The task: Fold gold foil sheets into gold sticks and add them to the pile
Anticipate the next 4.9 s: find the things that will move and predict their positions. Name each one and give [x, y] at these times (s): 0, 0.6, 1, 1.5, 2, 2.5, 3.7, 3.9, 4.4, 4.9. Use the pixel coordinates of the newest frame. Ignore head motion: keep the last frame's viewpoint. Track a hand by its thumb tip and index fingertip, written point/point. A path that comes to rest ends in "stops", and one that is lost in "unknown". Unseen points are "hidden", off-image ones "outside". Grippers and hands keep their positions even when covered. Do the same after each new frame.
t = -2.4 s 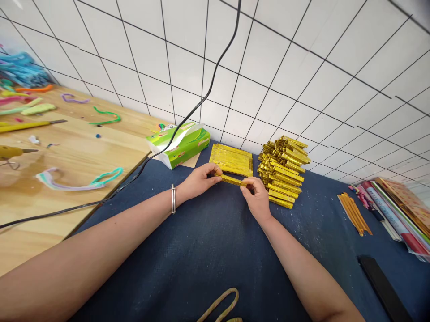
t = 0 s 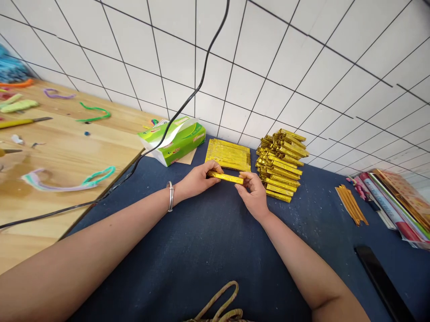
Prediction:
folded gold foil stick: [228, 178] [227, 180] [228, 180] [236, 180] [232, 184] [231, 183] [228, 188] [228, 188] [270, 160] [293, 135]
left hand: [219, 179]/[221, 174] [220, 180]/[221, 175] [223, 182]/[223, 178] [224, 178]/[227, 177] [226, 185]/[226, 180] [224, 183]/[226, 178] [225, 192]/[226, 186] [226, 192]/[227, 186] [224, 181]/[226, 179] [225, 182]/[226, 180]
right hand: [239, 186]/[241, 174] [236, 189]/[238, 177] [236, 187]/[237, 177] [246, 186]/[242, 178] [237, 192]/[235, 180] [236, 191]/[234, 180] [232, 195]/[229, 184] [232, 195]/[229, 184] [275, 166]/[274, 154] [306, 133]/[308, 124]

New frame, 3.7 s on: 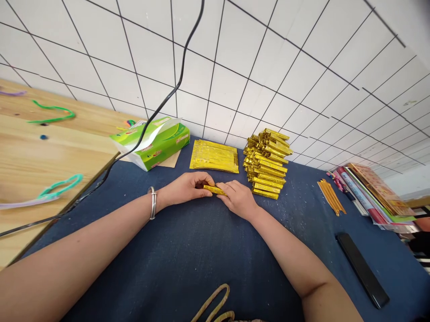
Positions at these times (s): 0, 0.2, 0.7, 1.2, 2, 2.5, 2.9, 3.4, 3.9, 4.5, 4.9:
folded gold foil stick: [216, 190] [216, 190] [256, 159] [277, 134] hidden hidden hidden hidden hidden hidden hidden
gold foil sheet with tan backing: hidden hidden hidden hidden [214, 155] [213, 156] [209, 161] [205, 163] [205, 175] [202, 205] [210, 191]
left hand: [212, 194]/[214, 187] [213, 194]/[214, 188] [211, 183]/[213, 181] [211, 183]/[212, 182] [199, 162]/[198, 161] [193, 163]/[194, 155] [200, 170]/[201, 163] [192, 158]/[198, 155] [199, 169]/[203, 163] [203, 180]/[209, 174] [203, 174]/[212, 171]
right hand: [220, 196]/[217, 185] [220, 197]/[216, 185] [261, 165]/[259, 154] [289, 133]/[291, 124] [223, 169]/[221, 161] [227, 169]/[225, 171] [225, 172]/[220, 171] [241, 163]/[222, 149] [231, 188]/[219, 188] [222, 225]/[213, 217] [230, 195]/[228, 200]

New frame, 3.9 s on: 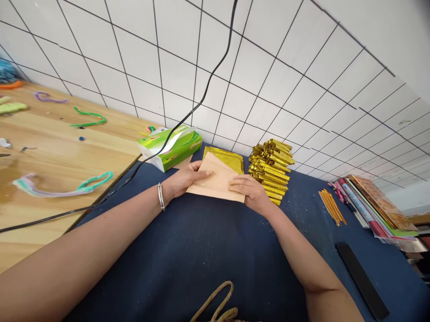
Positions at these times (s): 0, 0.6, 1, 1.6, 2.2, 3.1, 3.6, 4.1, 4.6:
gold foil sheet with tan backing: [216, 179] [211, 205] [219, 194] [222, 193] [224, 195] [226, 197] [222, 196] stops
left hand: [212, 173]/[214, 168] [214, 183]/[219, 178] [215, 178]/[222, 176] [217, 184]/[224, 176] [217, 185]/[225, 178] [220, 193]/[229, 179] [221, 183]/[225, 180] [213, 186]/[220, 185] [222, 201]/[225, 203]
right hand: [238, 192]/[228, 191] [229, 225]/[221, 217] [236, 198]/[234, 203] [242, 195]/[246, 184] [246, 195]/[243, 198] [248, 194]/[249, 202] [241, 193]/[247, 203] [235, 194]/[242, 201] [236, 195]/[242, 201]

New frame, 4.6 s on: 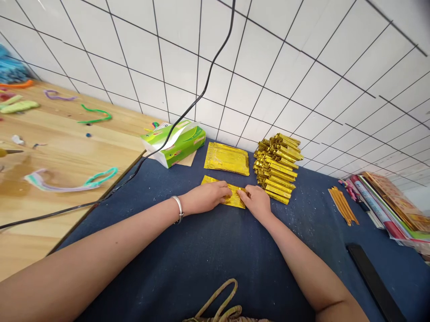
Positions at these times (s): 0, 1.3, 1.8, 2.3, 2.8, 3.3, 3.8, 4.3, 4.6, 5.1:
left hand: [227, 198]/[229, 200] [216, 205]/[223, 194] [214, 197]/[225, 188] [214, 198]/[221, 183] [213, 208]/[224, 191] [211, 196]/[218, 190] [206, 196]/[209, 171] [203, 195]/[209, 174] [201, 193]/[208, 174] [200, 193]/[208, 178]
right hand: [240, 191]/[247, 198] [223, 229]/[225, 201] [209, 206]/[217, 181] [213, 217]/[220, 190] [220, 220]/[225, 193] [234, 206]/[230, 195] [240, 204]/[241, 186] [240, 205]/[244, 185] [241, 205]/[245, 185] [242, 205]/[249, 182]

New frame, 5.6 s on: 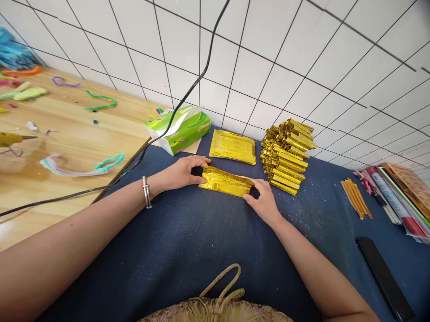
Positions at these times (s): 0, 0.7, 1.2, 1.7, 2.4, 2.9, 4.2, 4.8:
left hand: [208, 180]/[208, 172] [196, 198]/[202, 200] [205, 190]/[202, 191] [207, 193]/[204, 185] [198, 200]/[199, 202] [204, 195]/[201, 197] [205, 208]/[220, 203] [206, 212]/[224, 204]
right hand: [246, 194]/[247, 181] [243, 204]/[239, 199] [241, 195]/[243, 201] [243, 199]/[243, 199] [245, 200]/[244, 205] [242, 197]/[250, 206] [241, 194]/[249, 202] [241, 193]/[249, 201]

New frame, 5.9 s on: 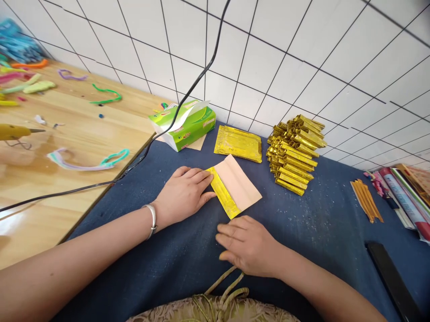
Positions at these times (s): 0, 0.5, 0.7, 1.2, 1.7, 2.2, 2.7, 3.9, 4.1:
gold foil sheet with tan backing: [233, 186] [225, 199] [224, 202] [224, 197] [225, 193] [221, 189] [225, 195] [229, 197] [229, 197]
left hand: [215, 194]/[216, 179] [216, 197]/[220, 182] [221, 191]/[229, 184] [214, 197]/[221, 193] [213, 195]/[211, 194] [212, 197]/[207, 192] [219, 216]/[217, 215] [223, 219]/[231, 192] [223, 220]/[231, 194]
right hand: [224, 255]/[218, 238] [251, 196]/[238, 186] [246, 201]/[239, 199] [244, 211]/[238, 208] [241, 198]/[240, 195] [237, 210]/[234, 204] [228, 215]/[228, 193] [230, 214]/[234, 191] [231, 215]/[234, 191]

